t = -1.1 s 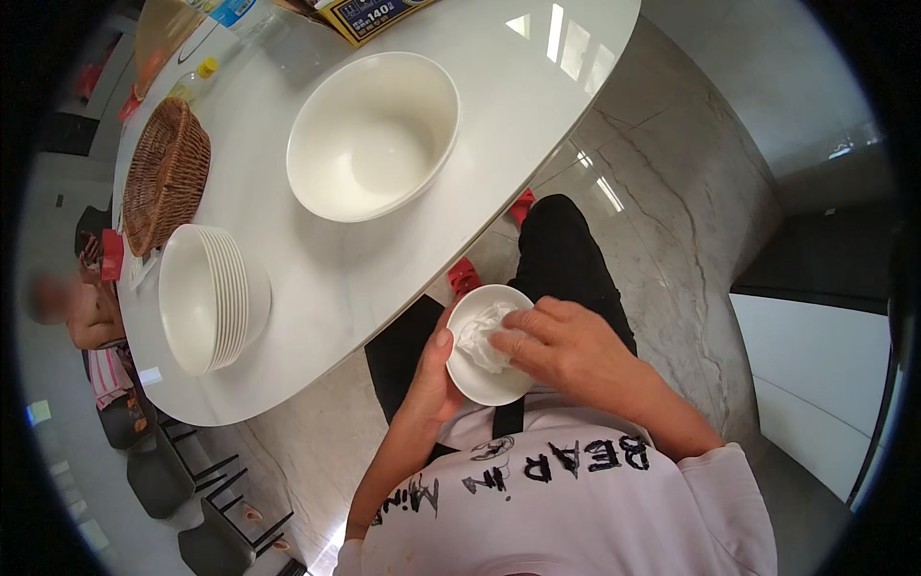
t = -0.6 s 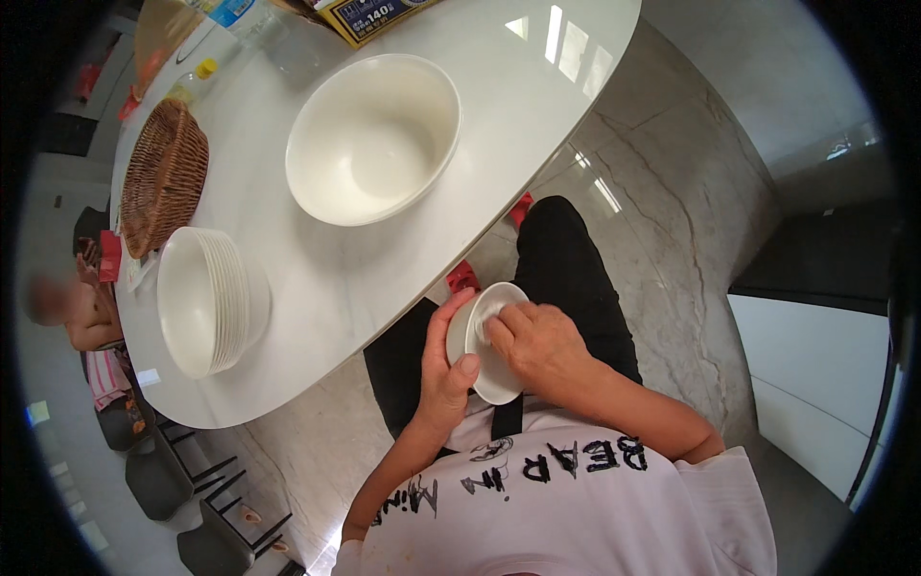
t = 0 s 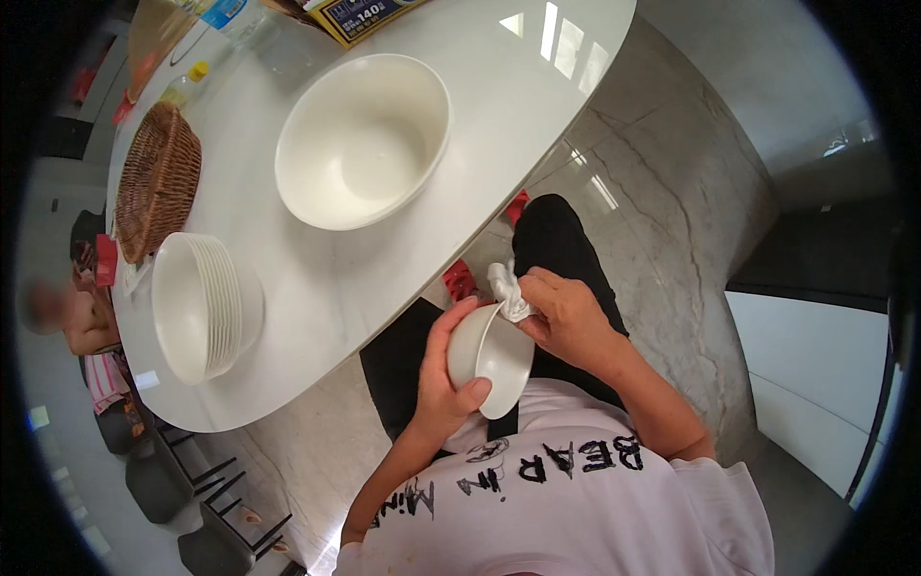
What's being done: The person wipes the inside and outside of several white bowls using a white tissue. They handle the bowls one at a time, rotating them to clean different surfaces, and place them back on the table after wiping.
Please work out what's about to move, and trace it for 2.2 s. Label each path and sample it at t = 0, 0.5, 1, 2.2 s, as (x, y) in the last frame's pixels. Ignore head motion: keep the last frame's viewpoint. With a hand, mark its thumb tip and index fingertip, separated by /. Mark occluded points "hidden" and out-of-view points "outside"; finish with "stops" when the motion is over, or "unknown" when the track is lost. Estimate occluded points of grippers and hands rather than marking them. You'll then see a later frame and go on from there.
small white bowl: (491, 357) (475, 372) (462, 375) (477, 356)
crumpled white tissue: (508, 292) (565, 334) (594, 314) (463, 338)
left hand: (489, 380)/(471, 300) (488, 434)/(454, 324) (479, 439)/(441, 333) (432, 340)/(456, 315)
right hand: (516, 317)/(517, 301) (585, 335)/(581, 313) (615, 323)/(615, 309) (473, 388)/(456, 375)

